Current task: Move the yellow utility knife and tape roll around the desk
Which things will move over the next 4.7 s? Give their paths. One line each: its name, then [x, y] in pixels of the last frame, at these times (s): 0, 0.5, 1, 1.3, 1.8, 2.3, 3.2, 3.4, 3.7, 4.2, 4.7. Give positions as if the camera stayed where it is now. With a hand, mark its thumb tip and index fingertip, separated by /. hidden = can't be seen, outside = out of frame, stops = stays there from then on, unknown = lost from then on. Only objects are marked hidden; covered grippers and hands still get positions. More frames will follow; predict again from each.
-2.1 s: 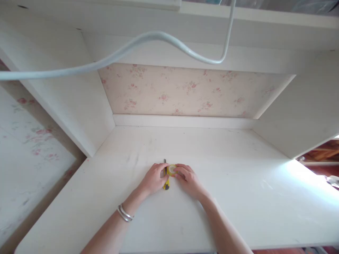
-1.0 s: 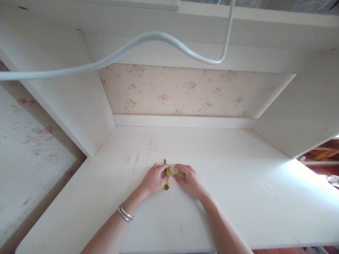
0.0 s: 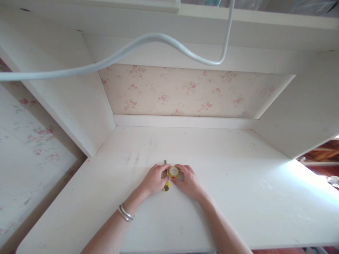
yellow utility knife: [166, 176] [165, 177] [165, 177] [169, 175] [226, 177] [230, 179] [223, 177] stops
small yellowish tape roll: [174, 171] [189, 166] [234, 172] stops
yellow tape roll: [173, 173] [188, 168] [233, 174] stops
left hand: [167, 176]/[172, 166] [167, 175]/[171, 166] [168, 174]/[161, 181] [171, 179]/[166, 184] [231, 184]/[222, 184] [229, 182]/[216, 186] [169, 171]/[169, 181] [169, 170]/[168, 181] [171, 170]/[170, 183] [173, 169]/[174, 182] [172, 168]/[174, 180]
right hand: [176, 179]/[175, 167] [189, 173]/[191, 162] [234, 177]/[236, 167] [233, 178]/[234, 167] [249, 174]/[249, 168] [261, 176]/[255, 173] [167, 164]/[171, 176] stops

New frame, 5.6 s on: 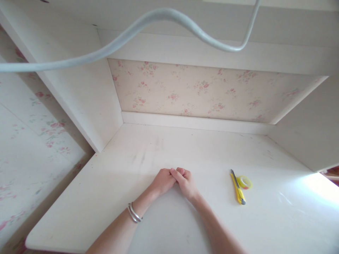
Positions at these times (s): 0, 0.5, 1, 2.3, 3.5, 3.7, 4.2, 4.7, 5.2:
yellow utility knife: [238, 188] [238, 188] [238, 188] [238, 188] [238, 188] [239, 186] [188, 162] [139, 148] [140, 147]
small yellowish tape roll: [245, 181] [245, 181] [245, 181] [245, 181] [245, 181] [245, 181] [241, 178] [170, 158] [144, 151]
yellow tape roll: [244, 183] [244, 183] [244, 183] [244, 183] [244, 183] [244, 183] [240, 182] [169, 160] [143, 153]
left hand: [178, 173]/[180, 182] [180, 171]/[181, 182] [179, 172]/[181, 183] [180, 171]/[179, 185] [238, 216]/[233, 202] [258, 218]/[250, 201] [183, 165]/[189, 161] [136, 152]/[137, 148] [135, 154]/[138, 150]
right hand: [173, 170]/[176, 181] [172, 171]/[176, 181] [176, 166]/[179, 179] [178, 165]/[180, 180] [260, 185]/[258, 177] [251, 190]/[253, 176] [235, 180]/[238, 172] [170, 162]/[171, 152] [144, 156]/[144, 148]

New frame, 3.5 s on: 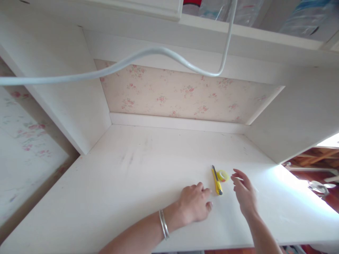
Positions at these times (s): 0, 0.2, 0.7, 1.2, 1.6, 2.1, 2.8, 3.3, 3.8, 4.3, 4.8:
yellow utility knife: [217, 181] [217, 178] [174, 160] [127, 148] [127, 148] [124, 146] [125, 144] [129, 144] [131, 143] [128, 138] [127, 137]
small yellowish tape roll: [223, 175] [223, 175] [219, 172] [157, 156] [131, 151] [131, 141] [127, 136] [127, 138] [130, 137] [128, 133] [127, 132]
yellow tape roll: [222, 177] [222, 177] [218, 175] [156, 158] [130, 153] [127, 149] [127, 149] [128, 153] [129, 150] [128, 144] [127, 143]
left hand: [214, 203]/[211, 192] [230, 203]/[225, 190] [170, 162]/[175, 158] [124, 153]/[125, 148] [123, 155]/[126, 151] [123, 155]/[129, 148] [128, 156]/[130, 154] [129, 150]/[131, 144] [130, 149]/[134, 139] [128, 143]/[133, 137] [127, 142]/[131, 134]
right hand: [233, 176]/[233, 170] [227, 181]/[230, 170] [215, 173]/[218, 166] [158, 161]/[159, 151] [133, 156]/[133, 148] [130, 145]/[133, 139] [128, 139]/[132, 134] [158, 166]/[158, 164] [158, 167]/[156, 166] stops

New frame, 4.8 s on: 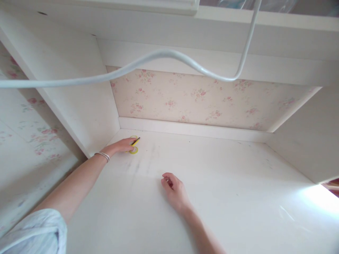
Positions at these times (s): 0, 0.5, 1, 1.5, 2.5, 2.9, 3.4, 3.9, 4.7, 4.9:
left hand: [133, 148]/[138, 140] [134, 144]/[136, 136] [176, 183]/[180, 186] [173, 181]/[176, 186] stops
right hand: [165, 180]/[162, 178] [165, 180]/[162, 178] [167, 191]/[161, 190] stops

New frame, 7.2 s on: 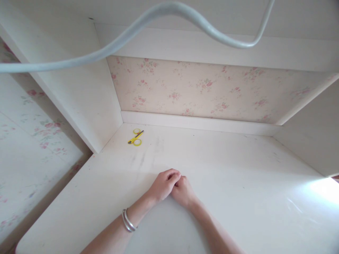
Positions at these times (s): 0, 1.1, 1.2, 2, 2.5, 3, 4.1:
yellow utility knife: [136, 138] [136, 138] [136, 138] [136, 138] [138, 135] [142, 143] [167, 177]
small yellowish tape roll: [137, 132] [137, 132] [137, 132] [137, 132] [138, 130] [138, 139] hidden
yellow tape roll: [137, 143] [137, 143] [137, 143] [137, 143] [137, 142] [144, 149] [179, 173]
left hand: [179, 174]/[183, 180] [180, 174]/[183, 180] [180, 174]/[183, 180] [167, 161]/[169, 161] [137, 141]/[139, 133] [143, 147]/[142, 144] [166, 176]/[167, 170]
right hand: [173, 185]/[165, 183] [172, 184]/[166, 184] [172, 184]/[166, 184] [169, 180]/[168, 186] [168, 177]/[169, 185] [168, 178]/[169, 186] [180, 180]/[179, 174]

